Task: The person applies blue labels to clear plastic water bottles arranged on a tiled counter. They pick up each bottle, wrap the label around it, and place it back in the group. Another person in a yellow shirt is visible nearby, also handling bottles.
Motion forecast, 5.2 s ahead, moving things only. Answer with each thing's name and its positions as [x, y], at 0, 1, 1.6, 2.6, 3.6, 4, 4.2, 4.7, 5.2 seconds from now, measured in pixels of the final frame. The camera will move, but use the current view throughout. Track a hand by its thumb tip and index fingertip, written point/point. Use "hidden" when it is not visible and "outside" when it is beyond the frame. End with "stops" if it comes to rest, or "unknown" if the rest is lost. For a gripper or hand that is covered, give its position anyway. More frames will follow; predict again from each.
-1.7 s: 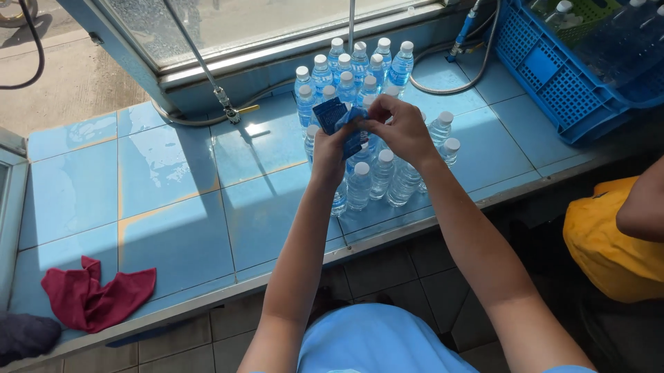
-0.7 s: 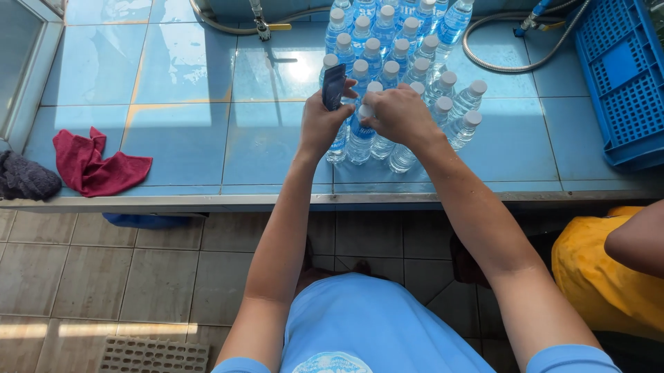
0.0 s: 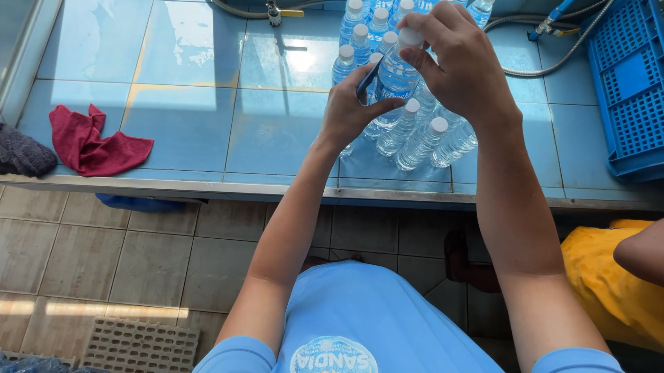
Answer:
stack of blue labels: [366, 81] [334, 51] [392, 46] [355, 49] [400, 55] [388, 37] [364, 17] [414, 14] [408, 13]
clear water bottle: [395, 81] [374, 118] [368, 134] stops
clear water bottle: [397, 128] hidden hidden [397, 128] [422, 69] [414, 80] [405, 108] [397, 126] [397, 126]
blue sleeve label: [395, 81] [373, 128] [365, 141] stops
blue sleeve label: hidden hidden [418, 72] [405, 109] [415, 59] [405, 68] [395, 102] [390, 115] [390, 115]
blue sleeve label: hidden hidden hidden hidden hidden hidden hidden [428, 44] [434, 81]
left hand: [402, 101]/[385, 68] [353, 47]/[354, 48] [417, 71]/[415, 57] [372, 54]/[375, 66] [420, 88]/[425, 43] [397, 49]/[406, 46] [377, 10]/[394, 24] [433, 33]/[434, 41] [425, 25]/[428, 35]
right hand: [403, 51]/[405, 22] [377, 97]/[379, 80] [417, 82]/[424, 84] [408, 95]/[400, 97] [434, 34]/[439, 19] [437, 47]/[440, 33] [414, 89]/[414, 78] [432, 54]/[442, 55] [449, 75]/[436, 72]

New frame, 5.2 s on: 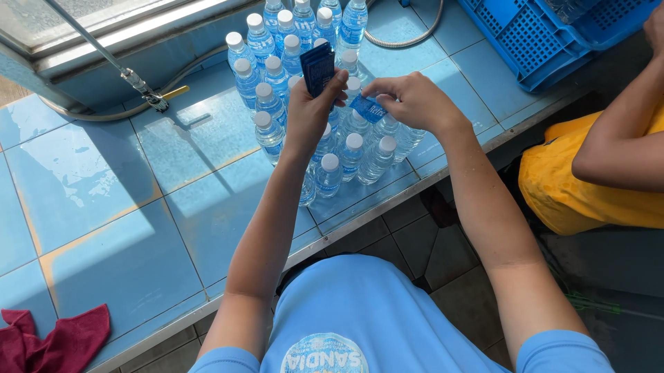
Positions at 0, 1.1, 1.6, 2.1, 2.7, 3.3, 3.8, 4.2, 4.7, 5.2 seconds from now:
stack of blue labels: [319, 68] [333, 69] [291, 71] [312, 41] [293, 56] [304, 61] [341, 55] [338, 55] [291, 44] [317, 15]
clear water bottle: [359, 124] [357, 79] [356, 101] [356, 127] stops
clear water bottle: hidden hidden hidden hidden [356, 90] [356, 90] [356, 64] [365, 49] [349, 89] [350, 100]
blue sleeve label: [368, 108] [354, 83] [350, 106] hidden hidden hidden hidden hidden hidden hidden
blue sleeve label: hidden hidden hidden [343, 66] [370, 63] [352, 87] [355, 66] [363, 57] [348, 95] hidden
left hand: [343, 74]/[346, 77] [369, 101]/[358, 64] [300, 61]/[319, 69] [344, 57]/[339, 48] [297, 38]/[313, 39] [324, 59]/[331, 65] [374, 74]/[353, 39] [377, 73]/[356, 35] [298, 29]/[316, 33] [357, 21]/[347, 20]
right hand: [381, 98]/[365, 98] [363, 42]/[359, 17] [367, 76]/[361, 59] [344, 78]/[353, 70] [374, 60]/[370, 54] [358, 79]/[348, 74] [353, 51]/[359, 34] [368, 17]/outside [351, 84]/[343, 73] [348, 43]/[355, 34]

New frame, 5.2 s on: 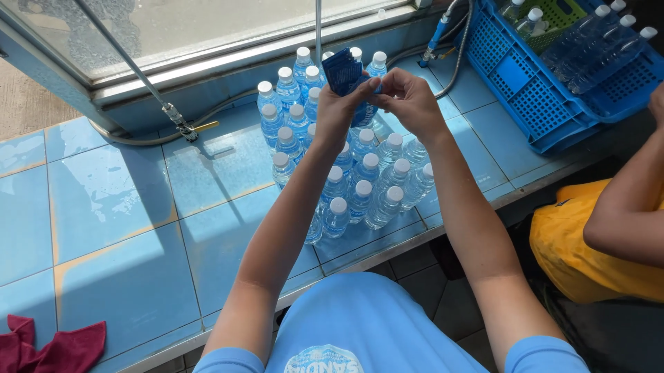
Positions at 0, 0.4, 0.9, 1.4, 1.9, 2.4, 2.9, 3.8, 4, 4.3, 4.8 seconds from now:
stack of blue labels: [342, 73] [331, 82] [344, 87] [362, 87] [338, 80] [332, 86] [349, 82] [397, 96] [392, 95] [389, 97] [325, 97]
clear water bottle: hidden [364, 120] [368, 116] [379, 87] [374, 95] [371, 122] [371, 122] hidden hidden hidden hidden
clear water bottle: [389, 151] [389, 151] [389, 151] [389, 151] [389, 151] [389, 151] [389, 151] [411, 106] [417, 99] [415, 101] [388, 141]
blue sleeve label: [367, 95] [379, 102] [367, 118] [378, 93] [373, 101] hidden hidden hidden hidden hidden hidden
blue sleeve label: hidden hidden hidden hidden hidden hidden [420, 119] [410, 105] [416, 101] [413, 104] [387, 145]
left hand: [377, 81]/[369, 78] [345, 76]/[353, 82] [365, 103]/[362, 88] [392, 106]/[373, 74] [356, 87]/[348, 75] [349, 82]/[349, 80] [369, 76]/[369, 79] [428, 117]/[405, 83] [426, 116]/[409, 79] [419, 121]/[404, 86] [334, 89]/[346, 86]
right hand: [368, 97]/[375, 90] [387, 96]/[374, 92] [363, 111]/[368, 102] [380, 67]/[381, 52] [384, 75]/[376, 62] [369, 100]/[367, 91] [416, 122]/[417, 112] [407, 87]/[418, 72] [424, 65]/[425, 54] [425, 67]/[421, 54] [390, 129]/[386, 118]

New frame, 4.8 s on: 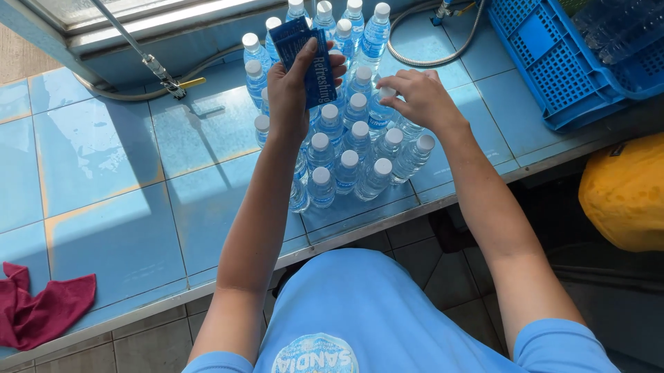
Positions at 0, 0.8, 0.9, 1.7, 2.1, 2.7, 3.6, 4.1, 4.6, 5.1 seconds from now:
stack of blue labels: [303, 58] [335, 85] [340, 84] [395, 105] [392, 101] [326, 104] [321, 114] [351, 153] [377, 151] [324, 123]
clear water bottle: [387, 148] [387, 148] [387, 148] [411, 113] [422, 103] [382, 136] [377, 130] stops
clear water bottle: [375, 179] [375, 179] [375, 179] [375, 179] [375, 179] [375, 179] [375, 179] [377, 172] [406, 154] [372, 168]
blue sleeve label: hidden [412, 113] [400, 130] [410, 115] [419, 113] [380, 142] [373, 138] hidden hidden hidden
blue sleeve label: hidden hidden hidden hidden hidden hidden [385, 168] [370, 169] [391, 160] [368, 171]
left hand: [312, 49]/[328, 47] [347, 73]/[360, 74] [351, 77]/[366, 79] [423, 131]/[410, 91] [427, 130]/[413, 85] [332, 90]/[349, 92] [340, 113]/[351, 115] [377, 171]/[373, 137] [399, 184]/[399, 138] [334, 113]/[349, 119]
right hand: [384, 99]/[380, 86] [416, 116]/[415, 106] [411, 127]/[399, 125] [406, 100]/[422, 86] [433, 80]/[435, 54] [385, 126]/[387, 108] [399, 168]/[388, 165] [378, 170]/[383, 152] [408, 144]/[411, 122] [373, 158]/[373, 145]

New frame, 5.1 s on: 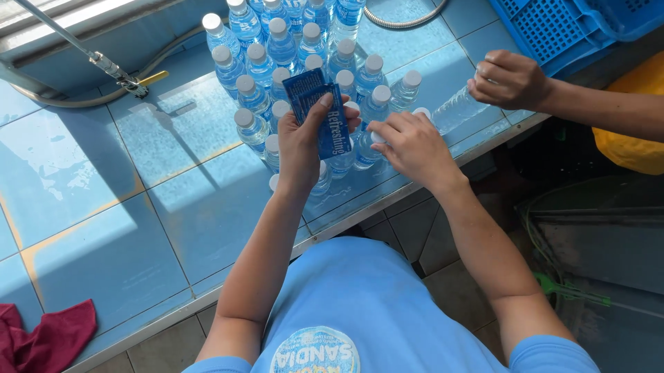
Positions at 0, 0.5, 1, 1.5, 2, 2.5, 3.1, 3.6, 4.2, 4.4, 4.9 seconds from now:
stack of blue labels: [317, 110] [394, 71] [378, 53] [431, 48] [413, 122] [323, 207] [248, 265] [351, 254] [375, 242] [399, 193] [358, 212]
clear water bottle: [370, 148] [411, 136] [411, 136] [411, 136] hidden hidden hidden hidden hidden hidden hidden
clear water bottle: [404, 92] [404, 92] [404, 92] [441, 57] [437, 134] [357, 205] hidden hidden hidden hidden hidden
clear water bottle: [415, 120] [415, 120] [415, 120] [415, 120] [415, 120] [415, 120] [415, 120] [415, 120] [409, 144] [414, 180] [379, 211]
blue sleeve label: hidden [421, 92] [411, 75] [441, 62] [440, 149] [353, 223] hidden hidden hidden hidden hidden
blue sleeve label: hidden hidden hidden hidden hidden hidden [281, 275] [427, 171] [409, 140] [415, 180] [378, 219]
left hand: [327, 98]/[344, 102] [429, 81]/[417, 82] [408, 61]/[405, 65] [463, 67]/[446, 23] [471, 165]/[425, 94] [364, 236]/[335, 180] [275, 258]/[278, 251] [374, 252]/[376, 246] [406, 232]/[399, 223] [433, 199]/[393, 170] [399, 220]/[361, 187]
right hand: [372, 139]/[370, 125] [420, 102]/[429, 91] [421, 71]/[414, 67] [445, 44]/[453, 19] [480, 116]/[450, 63] [377, 206]/[352, 178] [321, 224]/[310, 207] [441, 176]/[435, 170] [412, 139]/[413, 121] [407, 168]/[404, 147] [391, 209]/[372, 198]

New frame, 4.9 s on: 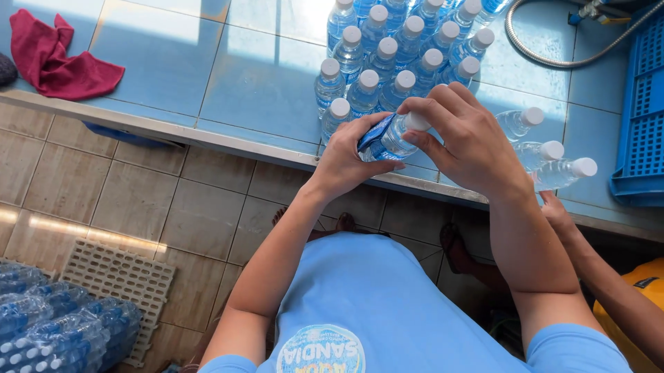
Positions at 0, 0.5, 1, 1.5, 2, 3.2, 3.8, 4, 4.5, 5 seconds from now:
stack of blue labels: [373, 135] [304, 136] [372, 114] [405, 131] [414, 144] [369, 134] [441, 130] [445, 139] [477, 166] [471, 157]
clear water bottle: [392, 138] [367, 136] hidden hidden hidden hidden hidden hidden hidden hidden
clear water bottle: [513, 124] [513, 124] [513, 124] [513, 124] [484, 130] [411, 137] stops
clear water bottle: [534, 155] [534, 155] [534, 155] [534, 155] [534, 155] [534, 155] [534, 155] [534, 155] [502, 169] [500, 166]
blue sleeve label: [386, 144] [357, 141] hidden hidden hidden hidden hidden hidden hidden hidden
blue sleeve label: hidden hidden [397, 126] [545, 116] [484, 129] [412, 142] stops
blue sleeve label: hidden hidden hidden hidden hidden hidden [555, 144] [568, 153] [504, 164] [487, 171]
left hand: [400, 168]/[393, 114] [321, 134]/[335, 126] [411, 130]/[405, 120] [425, 129]/[431, 136] [442, 158]/[441, 133] [390, 129]/[396, 125] [461, 126]/[465, 123] [458, 127]/[471, 135] [501, 191]/[501, 162] [489, 193]/[493, 140]
right hand: [405, 131]/[397, 108] [375, 132]/[368, 116] [401, 148]/[409, 128] [561, 111]/[544, 105] [485, 130]/[507, 115] [411, 134]/[414, 114] [552, 153]/[567, 145] [582, 152]/[571, 142] [508, 160]/[530, 151] [518, 156]/[519, 136]

